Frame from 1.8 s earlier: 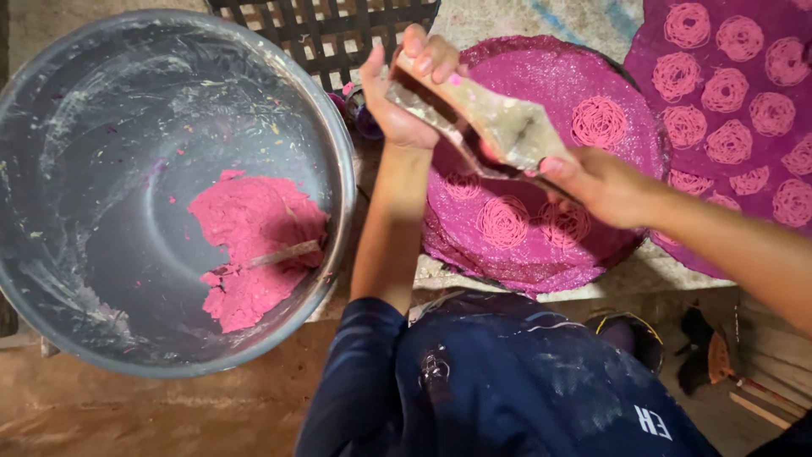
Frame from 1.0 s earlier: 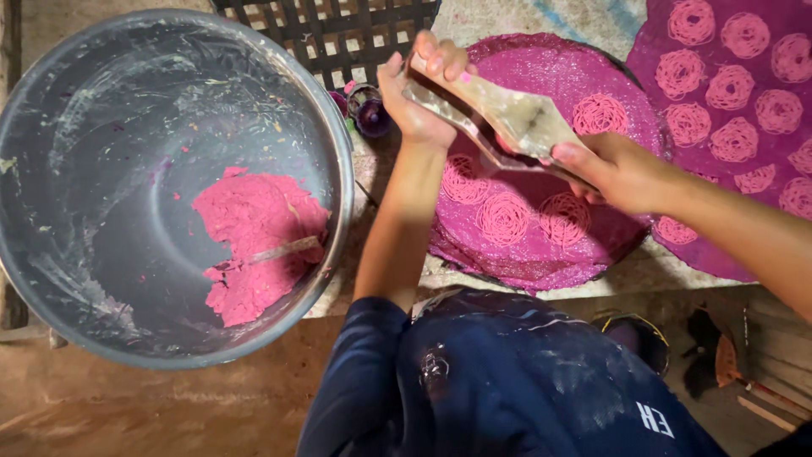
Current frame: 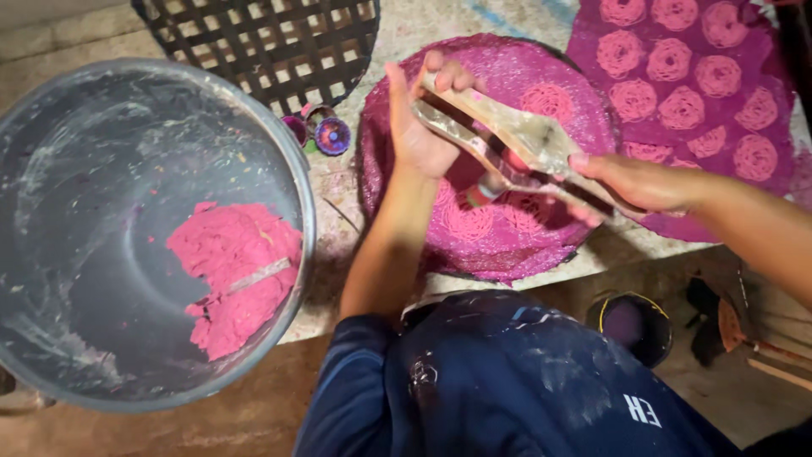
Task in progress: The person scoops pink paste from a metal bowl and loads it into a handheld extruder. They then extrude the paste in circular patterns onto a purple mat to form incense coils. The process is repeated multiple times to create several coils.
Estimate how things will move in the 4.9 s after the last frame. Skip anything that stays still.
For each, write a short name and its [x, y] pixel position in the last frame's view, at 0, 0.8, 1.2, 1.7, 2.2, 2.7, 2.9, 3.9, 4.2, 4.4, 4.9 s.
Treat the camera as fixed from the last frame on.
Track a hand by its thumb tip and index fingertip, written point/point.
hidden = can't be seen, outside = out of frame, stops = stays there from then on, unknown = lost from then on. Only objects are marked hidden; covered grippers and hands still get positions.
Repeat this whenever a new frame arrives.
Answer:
wooden handheld extruder press: [523, 147] [508, 131] [511, 118] [532, 107] [551, 94] [516, 87] [515, 85] [541, 72] [549, 83] [559, 77] [645, 47]
left hand: [385, 66]/[431, 70] [394, 62]/[415, 77] [396, 47]/[418, 62] [421, 52]/[477, 57] [458, 151]/[466, 122] [426, 15]/[440, 38] [426, 17]/[437, 41] [451, 1]/[457, 25] [483, 55]/[485, 62] [477, 78]/[491, 103] [516, 106]/[522, 87]
right hand: [578, 157]/[566, 202] [551, 143]/[565, 182] [558, 130]/[576, 173] [572, 126]/[587, 152] [593, 113]/[590, 146] [555, 94]/[563, 110] [559, 89]/[567, 117] [587, 73]/[589, 97] [599, 91]/[593, 117] [606, 88]/[602, 115] [687, 87]/[660, 123]

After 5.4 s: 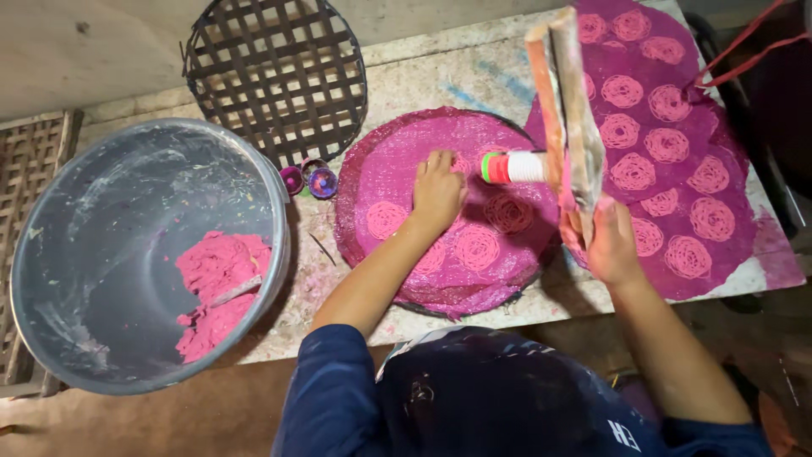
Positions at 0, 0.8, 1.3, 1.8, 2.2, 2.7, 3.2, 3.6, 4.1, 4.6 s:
wooden handheld extruder press: [571, 150] [630, 171] [227, 327] [112, 391] [60, 285] [65, 311] [18, 308] [32, 290] outside outside
narrow flat spatula: [235, 292] [235, 292] [235, 292] [235, 292] [235, 292] [181, 255] [52, 249] [74, 258] [143, 268] [103, 277]
left hand: [461, 190]/[457, 183] [406, 164]/[406, 142] [228, 311]/[224, 257] [67, 362]/[77, 330] [73, 339]/[97, 313] [85, 359]/[90, 346] [51, 354]/[62, 327] [83, 332]/[88, 304] [37, 318]/outside [26, 280]/outside
right hand: [613, 199]/[567, 210] [651, 233]/[601, 228] [254, 334]/[238, 272] [135, 390]/[147, 359] [115, 226]/[76, 207] [224, 244]/[226, 246] [153, 231]/[72, 228] [174, 251]/[103, 245] [185, 272]/[175, 263] [148, 289]/[119, 267]

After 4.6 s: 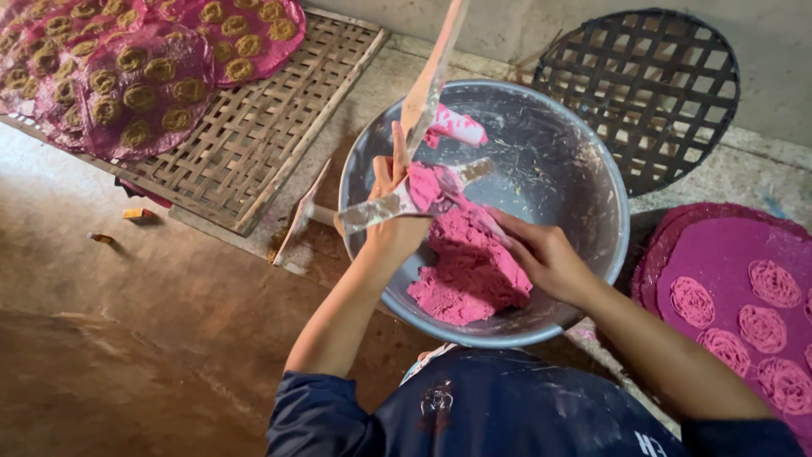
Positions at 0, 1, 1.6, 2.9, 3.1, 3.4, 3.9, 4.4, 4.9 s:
wooden handheld extruder press: [416, 168] [402, 191] [379, 209] [443, 217] [431, 214] [418, 207] [406, 181] [356, 155] [577, 291]
narrow flat spatula: [477, 216] [574, 175] hidden [487, 238] [475, 222] [491, 233] [484, 228] [472, 262] [446, 254]
left hand: [428, 184]/[392, 130] [424, 235]/[387, 168] [413, 227]/[362, 179] [450, 247]/[449, 201] [438, 231]/[430, 184] [428, 226]/[423, 185] [419, 207]/[403, 168] [385, 197]/[382, 180] [533, 329]/[546, 288]
right hand: [502, 246]/[489, 215] [612, 223]/[600, 198] [493, 266]/[500, 262] [503, 242]/[491, 233] [538, 232]/[527, 226] [523, 248]/[509, 230] [508, 260]/[497, 232] [507, 288]/[489, 262] [664, 310]/[679, 243]

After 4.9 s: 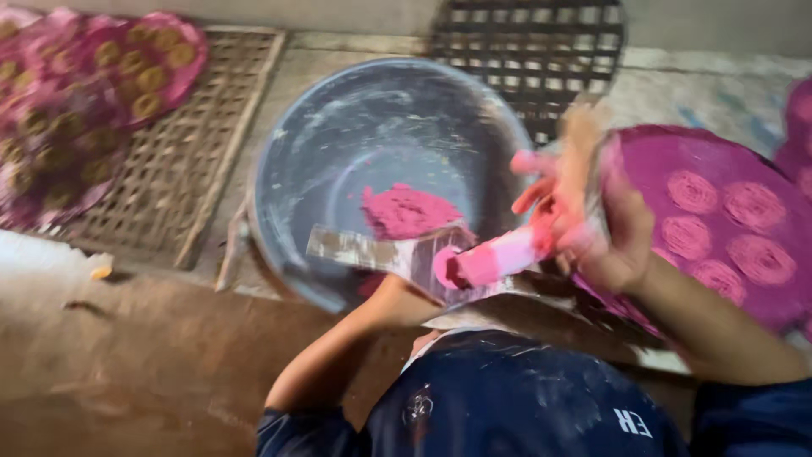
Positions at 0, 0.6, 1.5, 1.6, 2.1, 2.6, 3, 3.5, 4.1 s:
wooden handheld extruder press: [497, 254] [653, 261] [756, 221] [733, 212] [649, 201] [619, 187] [618, 183] stops
narrow flat spatula: [394, 240] [363, 240] stops
round tray stacked with purple mats: [704, 231] [704, 231] [609, 224] [620, 214] [626, 216] stops
left hand: [474, 298]/[478, 254] [633, 297]/[643, 260] [524, 242]/[492, 216] [533, 241]/[490, 204] [557, 127]/[585, 121] [538, 129]/[554, 124] [530, 123]/[547, 119] [534, 120]/[551, 119] [554, 197]/[557, 178]
right hand: [566, 258]/[564, 188] [729, 333]/[663, 278] [779, 295]/[726, 253] [778, 275]/[706, 258] [698, 230]/[664, 267] [667, 202]/[665, 255] [659, 198]/[659, 252] [661, 194]/[672, 243] [654, 201]/[650, 225]

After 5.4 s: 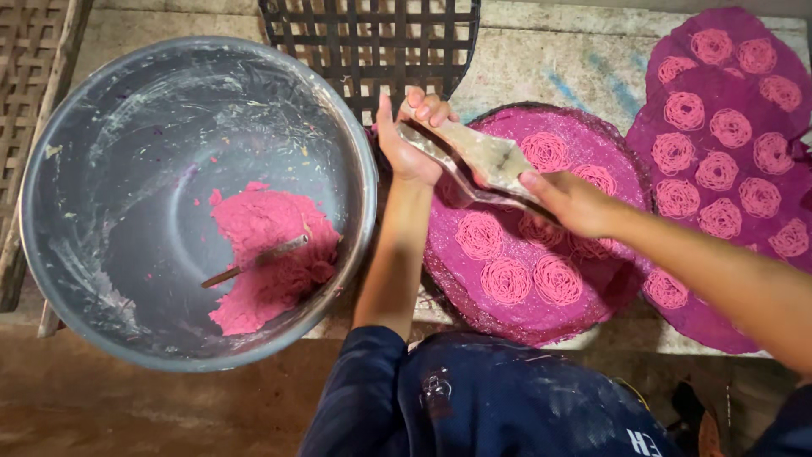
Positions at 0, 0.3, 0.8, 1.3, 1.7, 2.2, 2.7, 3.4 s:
wooden handheld extruder press: [485, 163] [485, 149] [475, 154] [489, 138] [511, 110] [555, 85] [529, 95] [529, 95]
left hand: [382, 94]/[413, 108] [376, 80]/[412, 93] [369, 82]/[401, 96] [391, 97]/[433, 95] [420, 172]/[421, 146] [384, 287]/[390, 262] [395, 288]/[409, 268] [374, 297]/[384, 279]
right hand: [528, 175]/[533, 214] [528, 165]/[529, 185] [517, 162]/[520, 184] [529, 155]/[528, 166] [546, 141]/[538, 153] [569, 105]/[597, 91] [474, 177]/[446, 172] [465, 182]/[464, 177]

